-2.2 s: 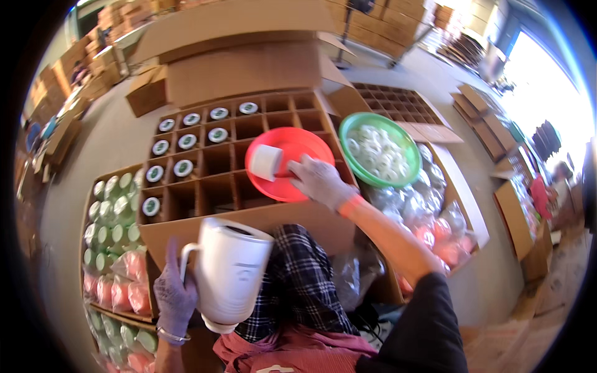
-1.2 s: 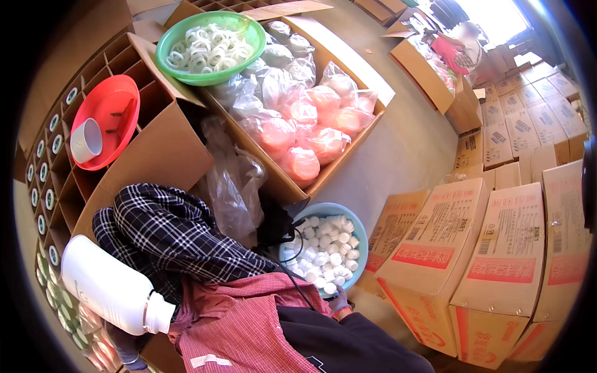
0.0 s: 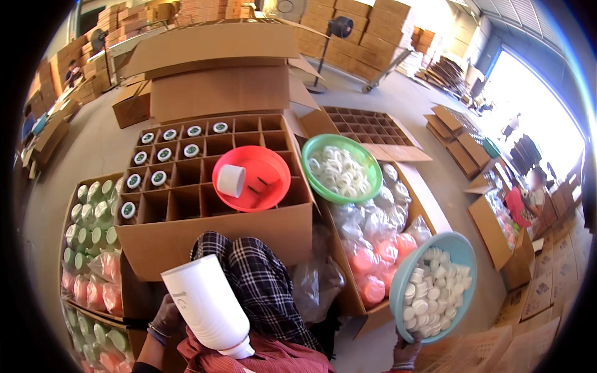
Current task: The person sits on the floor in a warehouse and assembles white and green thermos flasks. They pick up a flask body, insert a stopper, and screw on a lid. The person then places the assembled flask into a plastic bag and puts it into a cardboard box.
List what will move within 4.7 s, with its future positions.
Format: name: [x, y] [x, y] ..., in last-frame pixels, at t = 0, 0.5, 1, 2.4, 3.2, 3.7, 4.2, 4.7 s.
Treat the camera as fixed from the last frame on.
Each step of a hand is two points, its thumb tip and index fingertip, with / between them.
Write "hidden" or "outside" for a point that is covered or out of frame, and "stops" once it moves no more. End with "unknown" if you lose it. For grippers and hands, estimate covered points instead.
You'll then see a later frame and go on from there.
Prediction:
white thermos flask body: [207, 306] [210, 306] [178, 271] [184, 223] [169, 238] [177, 240] [174, 227] [217, 305]
white cup lid: [230, 180] [230, 180] [230, 180] [230, 180] [231, 186] [220, 228] [241, 241] [244, 246]
blue basin of white stoppers: [434, 287] [297, 110] [262, 110] [273, 111] stops
white stopper: [243, 352] hidden hidden [248, 230] [200, 222] hidden hidden hidden
left hand: [193, 305]/[198, 300] [194, 302]/[201, 293] [175, 277]/[186, 268] [189, 254]/[197, 242] [171, 267]/[178, 256] [183, 269]/[186, 258] [175, 265]/[170, 251] [190, 276]/[188, 261]
right hand: [414, 332]/[412, 324] [325, 157]/[338, 146] [287, 126]/[289, 114] [244, 222]/[244, 205] [228, 192]/[225, 167] [218, 254]/[235, 202] [232, 261]/[247, 224] [239, 241]/[234, 240]

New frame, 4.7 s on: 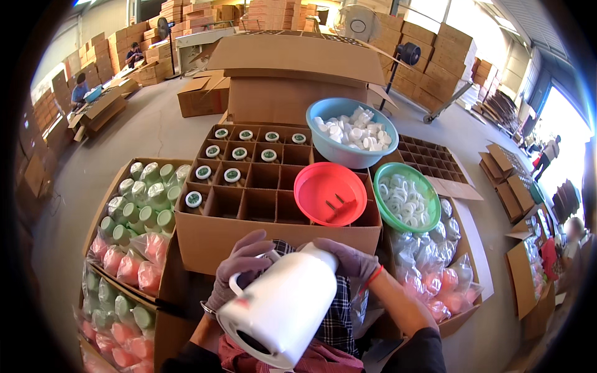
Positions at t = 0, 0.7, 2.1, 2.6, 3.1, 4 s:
white thermos flask body: [280, 306] [299, 323] [311, 306] [311, 312] [299, 320] [299, 320]
white cup lid: [320, 256] [301, 274] [309, 269] [304, 274] stops
green basket of white rings: [406, 198] [406, 198] [460, 287] [467, 284] stops
clear plastic bag: hidden hidden [402, 256] [403, 237] [404, 181] [329, 187]
left hand: [265, 276]/[268, 261] [298, 288]/[301, 266] [292, 261]/[304, 252] [290, 252]/[300, 264] [332, 234]/[337, 205] [292, 196]/[302, 196]
right hand: [317, 250]/[308, 248] [312, 282]/[316, 263] [446, 305]/[440, 300] [395, 238]/[399, 234] [429, 161]/[424, 158] [357, 224]/[357, 213]

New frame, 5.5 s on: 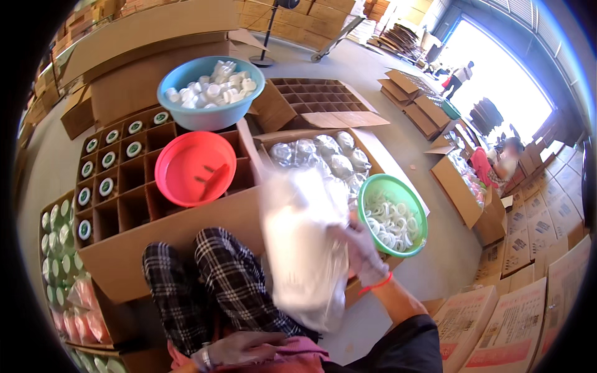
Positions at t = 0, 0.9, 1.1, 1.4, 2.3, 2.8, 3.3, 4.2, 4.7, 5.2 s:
white thermos flask body: [300, 247] [375, 172] [370, 175] [376, 179] [364, 177] [364, 177] [364, 177] hidden hidden hidden
white cup lid: [297, 189] [379, 160] [369, 166] [389, 171] [373, 175] hidden hidden hidden hidden hidden
clear plastic bag: [302, 247] [378, 171] [371, 172] [382, 176] [367, 174] [367, 174] [367, 174] hidden hidden hidden
white thermos flask body: [291, 189] [291, 189] [291, 189] [291, 189] [296, 186] [301, 158] [162, 235] [202, 308] [203, 318] [199, 304]
white cup lid: [294, 179] [294, 179] [294, 179] [294, 179] [300, 179] [327, 145] [222, 279] [178, 163] stops
round white flask base with black centre: hidden hidden hidden hidden hidden hidden hidden [202, 282] [193, 284] [174, 266]
left hand: [273, 352]/[284, 337] [253, 283]/[261, 270] [255, 281]/[262, 267] [256, 281]/[263, 267] [260, 285]/[265, 269] [241, 262]/[239, 241] [118, 221]/[139, 201] [162, 280]/[175, 273] [151, 286]/[163, 272] [159, 276]/[156, 239]
right hand: [331, 226]/[327, 222] [375, 182]/[380, 184] [372, 191]/[377, 192] [376, 191]/[379, 195] [287, 189]/[299, 172] [317, 158]/[332, 130] [249, 288]/[228, 294] [232, 284]/[222, 273] [229, 275]/[218, 262] [160, 221]/[164, 219]

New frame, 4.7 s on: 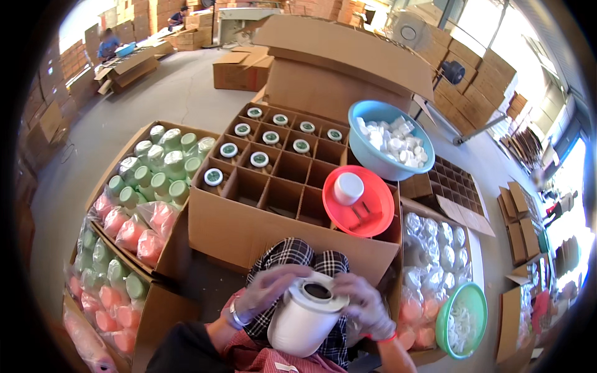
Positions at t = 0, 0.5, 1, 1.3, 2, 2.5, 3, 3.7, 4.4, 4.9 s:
white thermos flask body: [303, 322] [308, 309] [308, 309] [308, 309] [308, 309] [308, 309] [308, 309] [301, 322] [248, 308] [266, 290]
round white flask base with black centre: [317, 292] [316, 272] [275, 234] [292, 192] [295, 181] stops
silver glass flask liner: [334, 136] [334, 136] [334, 136] [334, 136] [340, 139] [296, 122] [302, 222] [301, 304] [273, 307] [295, 309]
left hand: [282, 274]/[297, 268] [307, 274]/[313, 240] [245, 221]/[268, 205] [277, 198]/[268, 176] [271, 195]/[271, 177] [254, 176]/[259, 167] [268, 191]/[303, 197] [289, 312]/[299, 294] [253, 314]/[251, 281] [253, 292]/[265, 261]
right hand: [349, 301]/[348, 287] [326, 230]/[326, 229] [287, 251]/[281, 217] [291, 206]/[308, 186] [334, 141]/[337, 130] [317, 124]/[319, 96] [355, 266]/[344, 230] [327, 336]/[336, 310] [277, 331]/[279, 283] [303, 336]/[316, 307]

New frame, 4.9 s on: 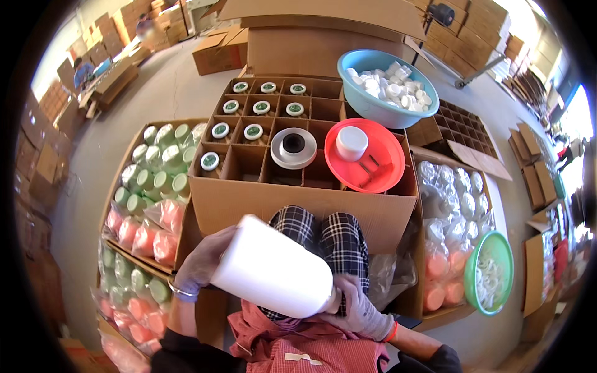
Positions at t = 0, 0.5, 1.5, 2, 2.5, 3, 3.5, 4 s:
white thermos flask body: [275, 270] [321, 292] [328, 301] [325, 305] [337, 322] [362, 303] [365, 310] [372, 279]
round white flask base with black centre: [293, 147] [301, 145] [330, 270] [326, 279] [369, 318] [391, 304] [390, 307] hidden
left hand: [263, 275]/[270, 238] [326, 292]/[326, 269] [317, 302]/[345, 283] [318, 289]/[335, 267] [311, 289]/[308, 289] [335, 292]/[336, 283] [330, 273]/[342, 264] [353, 280]/[356, 272]
right hand: [324, 311]/[333, 279] [297, 154]/[284, 137] [353, 245]/[342, 234] [327, 261]/[312, 247] [371, 325]/[382, 319] [401, 282]/[393, 259] [398, 295]/[392, 263] [408, 259]/[384, 246]

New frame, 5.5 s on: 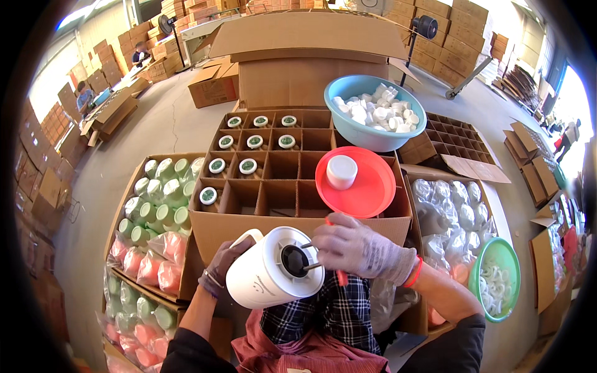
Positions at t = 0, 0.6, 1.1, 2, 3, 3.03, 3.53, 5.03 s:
red two-pronged wrench: [330, 254] [335, 260] [337, 284] [369, 198] [374, 203] stops
white thermos flask body: [269, 272] [281, 276] [272, 278] [263, 289] [261, 215] [263, 212] [267, 233] [264, 246]
white cup lid: [341, 172] [341, 172] [341, 172] [341, 172] [326, 239] [329, 241] [317, 334] [317, 334]
round white flask base with black centre: [293, 261] [317, 271] [303, 275] [272, 247] hidden hidden hidden hidden
left hand: [252, 244]/[260, 247] [245, 255]/[253, 248] [260, 260]/[262, 254] [247, 285]/[248, 271] [270, 256]/[274, 239] [270, 256]/[273, 239] [259, 268]/[270, 256] [278, 289]/[288, 269]
right hand: [333, 259]/[329, 255] [322, 263]/[328, 261] [335, 283]/[326, 284] [368, 206]/[367, 198] [305, 270]/[333, 231] [308, 271]/[339, 232] [332, 320]/[336, 292] [308, 272]/[331, 233]

